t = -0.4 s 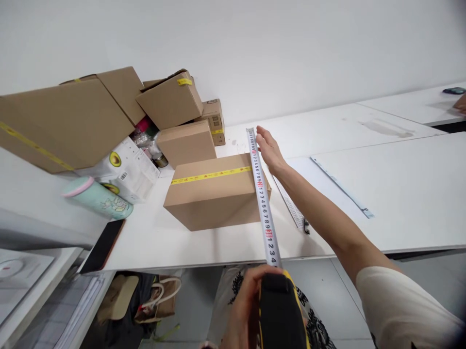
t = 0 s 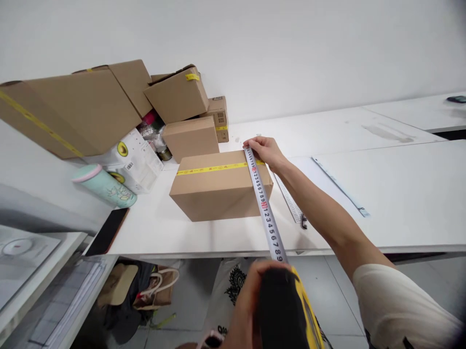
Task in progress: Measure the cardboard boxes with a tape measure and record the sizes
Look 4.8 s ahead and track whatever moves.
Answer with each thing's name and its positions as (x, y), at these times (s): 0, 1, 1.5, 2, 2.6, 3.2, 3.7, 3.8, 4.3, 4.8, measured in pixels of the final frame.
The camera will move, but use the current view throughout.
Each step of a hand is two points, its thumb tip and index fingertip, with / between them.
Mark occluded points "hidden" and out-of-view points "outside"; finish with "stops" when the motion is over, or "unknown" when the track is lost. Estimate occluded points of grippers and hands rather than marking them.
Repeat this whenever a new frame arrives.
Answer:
yellow and black tape measure: (285, 310) (254, 279) (252, 290) (153, 250) (137, 210) (133, 177) (124, 173) (149, 165) (204, 165) (211, 158)
plain cardboard box with yellow tape seam: (221, 185) (221, 185) (221, 185) (221, 185) (197, 178) (199, 182) (214, 188) (207, 182) (213, 180) (213, 180)
black and clear pen: (304, 220) (304, 220) (304, 220) (304, 220) (304, 220) (304, 220) (304, 220) (304, 220) (304, 220) (333, 176)
left hand: (281, 301)/(289, 271) (261, 310)/(261, 240) (250, 278)/(252, 248) (158, 265)/(142, 222) (123, 217)/(133, 190) (123, 174)/(145, 162) (105, 170)/(128, 153) (138, 162)/(141, 144) (216, 171)/(211, 155) (295, 209)/(302, 194)
right hand: (247, 141)/(245, 146) (241, 151)/(248, 153) (253, 149)/(250, 160) (285, 195)/(275, 190) (260, 194)/(259, 188) (234, 214)/(237, 195) (255, 176)/(258, 156) (250, 167)/(251, 153) (300, 174)/(306, 179) (315, 173)/(309, 172)

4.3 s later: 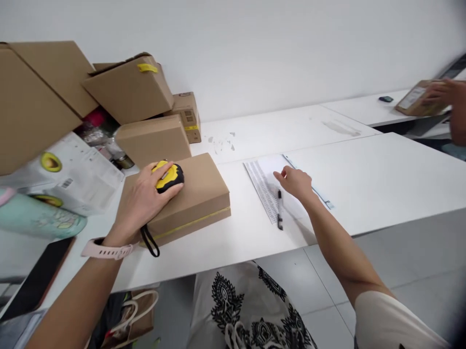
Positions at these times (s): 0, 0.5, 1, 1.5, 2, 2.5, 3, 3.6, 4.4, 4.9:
yellow and black tape measure: (167, 176) (175, 167) stops
black and clear pen: (280, 208) (302, 182) (297, 191) (297, 189) (304, 164) (303, 190) (305, 193) (305, 194) (308, 194) (311, 195)
left hand: (182, 182)/(174, 163) (270, 219)/(276, 203) (310, 248)/(305, 216) (308, 247)/(303, 212) (309, 247)/(298, 216) (304, 241)/(298, 219) stops
right hand: (274, 174)/(279, 178) (287, 173)/(281, 172) (281, 180)/(277, 172) (286, 187)/(279, 183) (291, 180)/(285, 188) (282, 198)/(284, 201) (284, 204)/(290, 208) stops

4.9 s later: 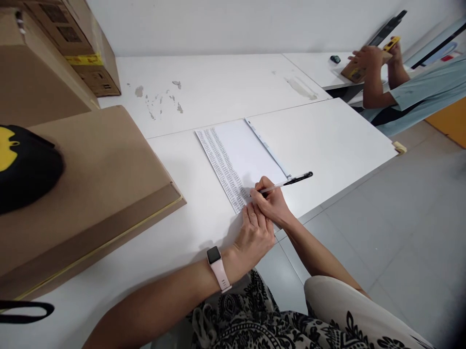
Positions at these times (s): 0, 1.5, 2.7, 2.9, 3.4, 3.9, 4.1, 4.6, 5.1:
yellow and black tape measure: (25, 167) (25, 167) (25, 167) (25, 167) (25, 167) (25, 167) (25, 167) (5, 153) (0, 172)
black and clear pen: (284, 183) (284, 182) (285, 182) (286, 182) (276, 194) (241, 180) stops
left hand: (272, 230)/(266, 208) (272, 230)/(266, 207) (272, 229)/(265, 208) (271, 229)/(265, 208) (271, 230)/(264, 210) (239, 252)/(243, 240) (86, 271)/(25, 254) (41, 182)/outside (21, 200)/outside
right hand: (251, 191)/(259, 195) (253, 192)/(260, 195) (255, 191)/(261, 193) (255, 191)/(261, 194) (262, 175)/(257, 171) (264, 177)/(256, 160) (263, 173)/(256, 160) (260, 174)/(253, 164) (262, 176)/(256, 166)

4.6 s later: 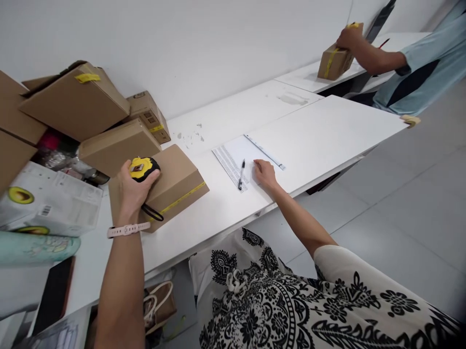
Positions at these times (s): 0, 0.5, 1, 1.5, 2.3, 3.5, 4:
yellow and black tape measure: (143, 170) (142, 177) (117, 196) (155, 240) (131, 260) (109, 243) (94, 250)
plain cardboard box with yellow tape seam: (162, 189) (162, 189) (160, 192) (173, 190) (172, 199) stops
left hand: (160, 172)/(131, 162) (156, 177)/(125, 166) (120, 193)/(103, 182) (155, 251)/(141, 211) (76, 259)/(117, 219) (51, 245)/(95, 226) (41, 252)/(78, 233)
right hand: (257, 167)/(253, 162) (257, 168)/(254, 163) (195, 165)/(192, 160) (201, 182)/(194, 188) (216, 166)/(223, 184) (208, 166)/(200, 174) (205, 174)/(199, 178)

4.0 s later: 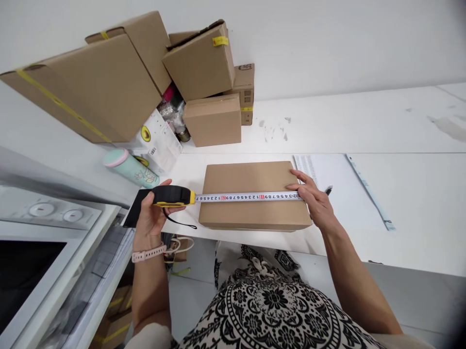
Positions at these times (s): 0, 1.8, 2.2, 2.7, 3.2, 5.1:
yellow and black tape measure: (173, 197) (229, 282) (280, 291) (308, 306) (319, 319) hidden
plain cardboard box with yellow tape seam: (253, 196) (253, 196) (253, 196) (253, 196) (253, 196) (250, 172)
left hand: (157, 191)/(173, 183) (218, 306)/(240, 241) (288, 347)/(272, 235) outside/(308, 258) outside/(317, 284) unknown
right hand: (299, 189)/(288, 188) (313, 129)/(290, 150) (274, 144)/(272, 159) (266, 152)/(266, 162) (265, 156)/(280, 165) (294, 162)/(298, 147)

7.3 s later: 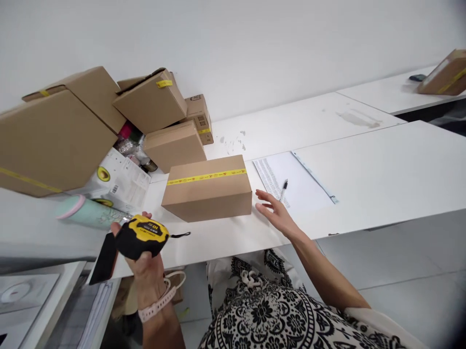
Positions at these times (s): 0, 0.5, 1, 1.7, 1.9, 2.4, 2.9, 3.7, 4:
yellow and black tape measure: (143, 237) (151, 211) (164, 204) (180, 194) stops
plain cardboard box with yellow tape seam: (208, 188) (212, 196) (211, 200) stops
black and clear pen: (283, 190) (283, 190) (281, 199) (325, 197) (315, 200) (324, 201) stops
left hand: (155, 248)/(120, 220) (155, 218)/(138, 194) unknown
right hand: (257, 202)/(255, 189) (246, 182)/(249, 171) (278, 179)/(284, 182) (308, 188)/(305, 196) (305, 193)/(296, 196) (293, 199)/(298, 202) (292, 201)/(299, 206) stops

